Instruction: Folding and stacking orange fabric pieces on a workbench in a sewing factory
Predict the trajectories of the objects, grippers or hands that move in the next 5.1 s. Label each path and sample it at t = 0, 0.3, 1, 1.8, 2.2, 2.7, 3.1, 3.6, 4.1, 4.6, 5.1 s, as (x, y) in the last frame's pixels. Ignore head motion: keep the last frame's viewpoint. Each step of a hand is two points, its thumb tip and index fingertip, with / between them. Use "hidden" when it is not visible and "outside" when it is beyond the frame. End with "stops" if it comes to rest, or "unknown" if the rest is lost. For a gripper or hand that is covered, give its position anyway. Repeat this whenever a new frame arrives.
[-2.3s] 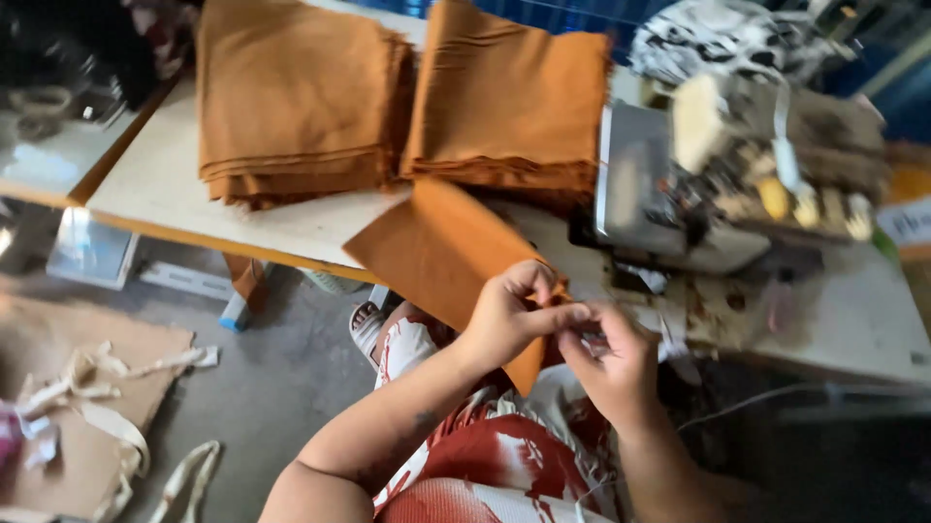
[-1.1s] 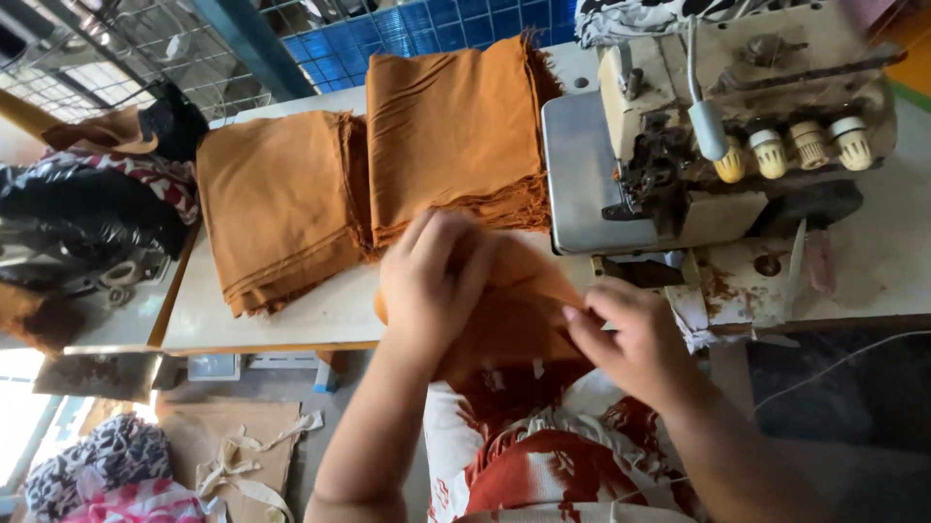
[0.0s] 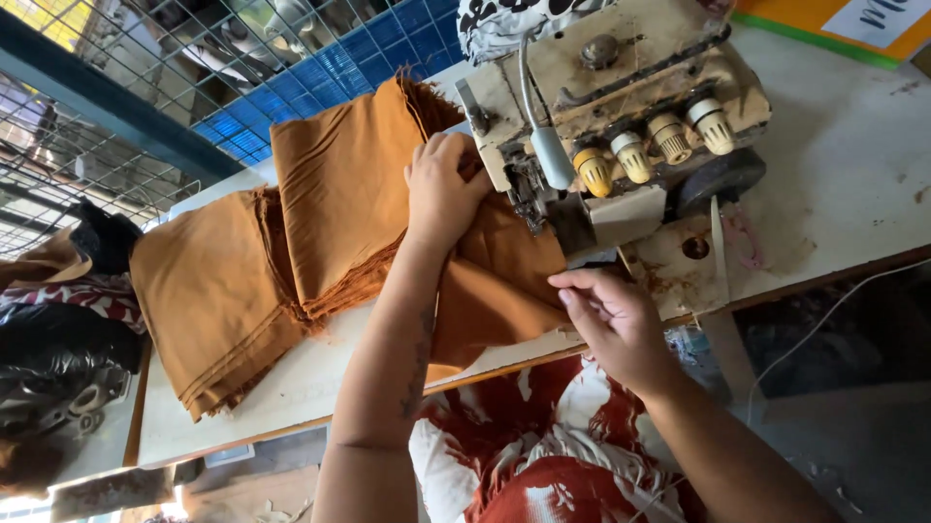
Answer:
orange fabric piece: (492, 283) (473, 287) (505, 334) (504, 326) (502, 320) (484, 305) (465, 282) (454, 261) (458, 278) (597, 327) (480, 447)
left hand: (493, 172)/(473, 158) (457, 266)/(482, 245) (443, 301)/(491, 296) (455, 379)/(491, 343) (438, 372)/(474, 327) (394, 342)/(406, 320) (409, 341)/(364, 274) (538, 294)/(499, 250) (474, 283)/(443, 266) (568, 314)/(557, 286) (334, 470)/(333, 458)
right hand: (565, 298)/(556, 286) (561, 324)/(552, 311) (593, 455)/(612, 450) (563, 428)/(561, 415) (565, 425)/(561, 408) (570, 400)/(573, 381) (562, 364)/(567, 352) (557, 332)/(558, 314) (540, 319)/(533, 276) (595, 253)/(583, 246) (580, 408)/(572, 395)

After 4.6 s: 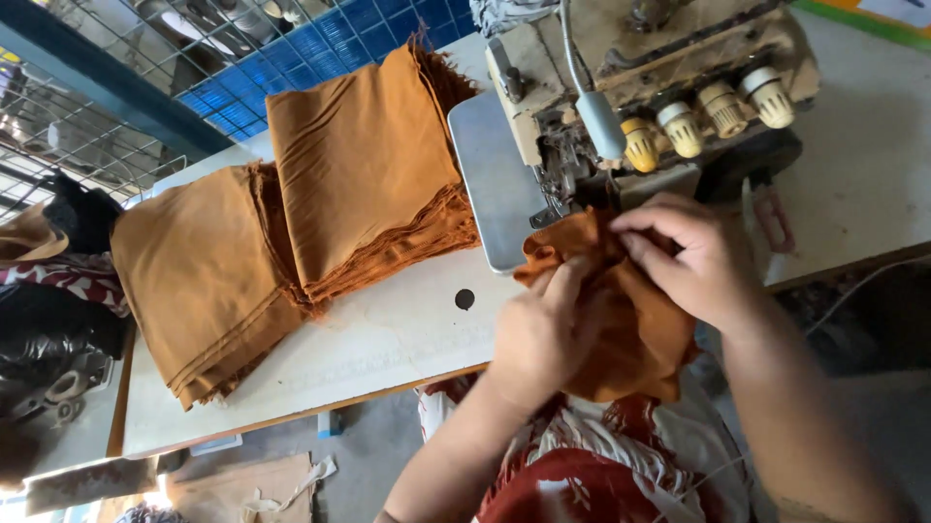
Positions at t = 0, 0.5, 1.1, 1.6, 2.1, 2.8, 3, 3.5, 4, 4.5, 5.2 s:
orange fabric piece: (618, 312) (504, 435) (403, 454) (367, 289) (340, 170) (326, 166) (352, 161) (358, 153) stops
orange fabric piece: (196, 269) (196, 269) (196, 269) (196, 269) (196, 269) (196, 269) (196, 269) (196, 269) (194, 261) (185, 253) (185, 248)
left hand: (602, 296)/(590, 267) (371, 461)/(368, 448) outside/(154, 519) unknown
right hand: (630, 233)/(618, 226) (626, 395)/(619, 380) (432, 419)/(445, 381) unknown

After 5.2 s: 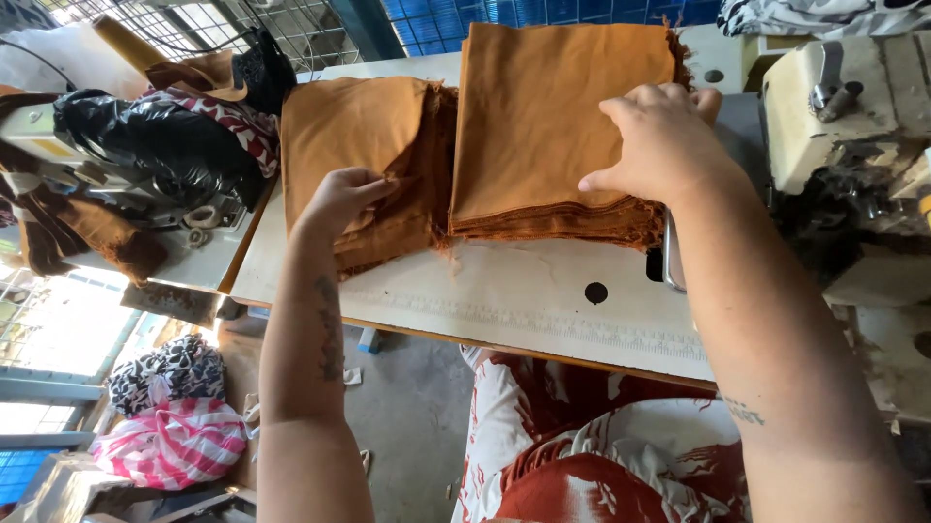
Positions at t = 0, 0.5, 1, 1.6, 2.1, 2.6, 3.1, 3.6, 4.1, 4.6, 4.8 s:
orange fabric piece: (346, 142) (348, 140) (294, 146) (648, 516) (579, 495) (713, 317) (739, 304) (758, 300) (765, 307) (789, 341) (781, 329)
left hand: (396, 186)/(385, 197) (381, 180)/(371, 174) (328, 217)/(324, 230) (581, 438)/(591, 416) (515, 365)/(520, 352) (734, 199)/(715, 186) (738, 173)/(727, 153) (738, 212)/(747, 192) (642, 327)/(647, 311) (717, 355)/(761, 330) (708, 342)/(762, 313)
right hand: (577, 185)/(601, 110) (574, 182)/(595, 108) (550, 162)/(559, 130) (696, 448)/(687, 428) (665, 425)/(668, 437) (776, 353)/(756, 319) (808, 331)/(771, 316) (785, 331)/(760, 309) (800, 365)/(800, 362) (743, 471)/(740, 468) (736, 457)/(752, 472)

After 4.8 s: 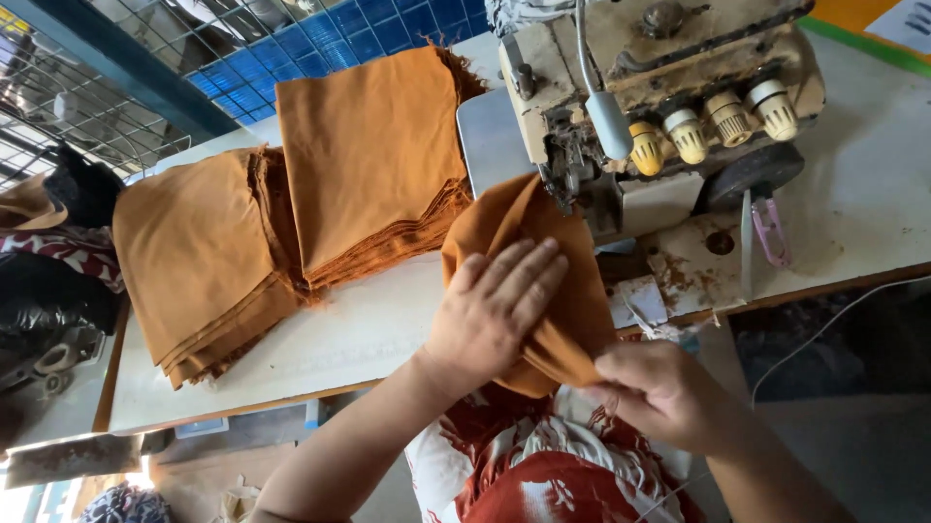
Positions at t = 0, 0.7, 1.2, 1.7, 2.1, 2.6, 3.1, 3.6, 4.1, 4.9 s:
orange fabric piece: (538, 276) (494, 245) (537, 319) (525, 321) (504, 284) (482, 270) (497, 258) (494, 182) (527, 292) (652, 321)
left hand: (537, 303)/(564, 263) (516, 286)/(492, 166) (448, 258)/(514, 261) (432, 287)/(459, 283) (393, 272)/(401, 267) (375, 334)/(373, 334) (421, 346)/(427, 342) (517, 219)/(523, 193) (571, 345)/(500, 278) (624, 310)/(625, 255)
right hand: (585, 395)/(601, 403) (556, 281)/(546, 275) (595, 443)/(612, 442) (612, 450)/(654, 442) (592, 406)/(604, 401) (595, 356)/(601, 338) (599, 307)/(605, 289) (560, 310)/(564, 293) (599, 293)/(556, 260) (660, 224)/(632, 229)

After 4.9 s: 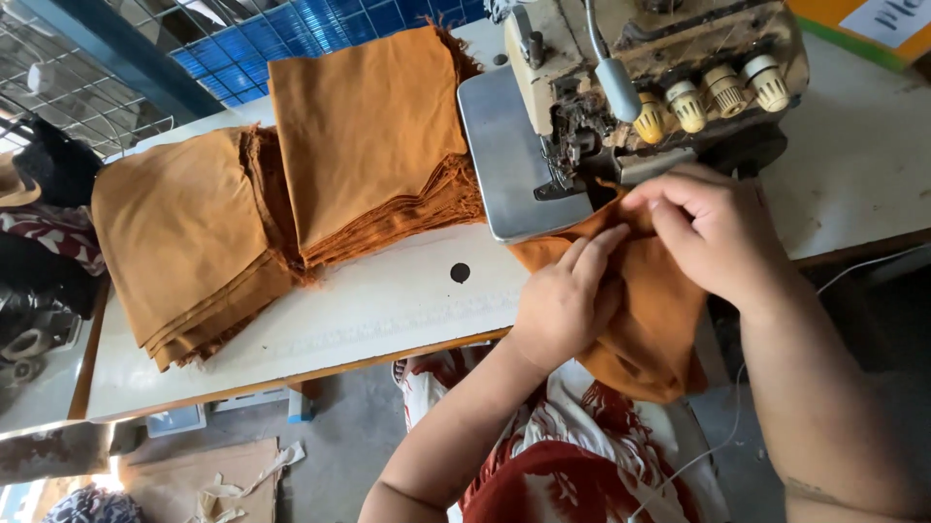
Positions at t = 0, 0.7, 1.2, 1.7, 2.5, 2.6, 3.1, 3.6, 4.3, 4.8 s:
orange fabric piece: (640, 298) (431, 346) (326, 130) (349, 128) (345, 133) (347, 131) (354, 135) (366, 137) (366, 129) (366, 129)
left hand: (617, 282)/(619, 228) (240, 360)/(222, 357) (52, 57)/(44, 49) outside (279, 203)/(289, 203) (313, 168)/(305, 150) (470, 206)/(450, 144) (478, 239)/(485, 195) (244, 251)/(251, 247) (193, 242)/(207, 259)
right hand: (653, 196)/(626, 202) (611, 303)/(601, 281) unknown

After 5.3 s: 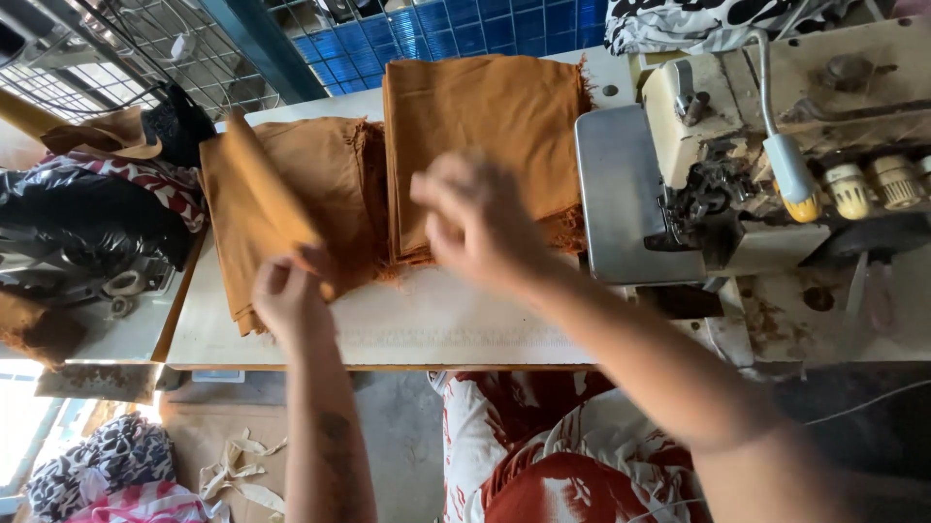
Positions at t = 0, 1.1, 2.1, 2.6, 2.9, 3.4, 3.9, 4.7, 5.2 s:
orange fabric piece: (265, 196) (621, 522) (622, 302) (634, 302) (614, 289) (628, 292) (616, 358) (591, 319) (591, 291)
left hand: (313, 252)/(307, 272) (568, 476)/(558, 466) (635, 188)/(629, 168) (664, 258)/(660, 218) (652, 229)/(651, 187) (638, 415)/(624, 398) (558, 295)/(573, 310) (478, 213)/(509, 246) (472, 287)/(485, 281)
right hand: (443, 220)/(411, 189) (678, 491)/(661, 481) (715, 304)/(723, 294) (703, 321)/(687, 299) (702, 308)/(683, 285) (666, 391)/(677, 402) (710, 486)/(738, 490) (678, 457)/(686, 445) (685, 425)/(695, 419)

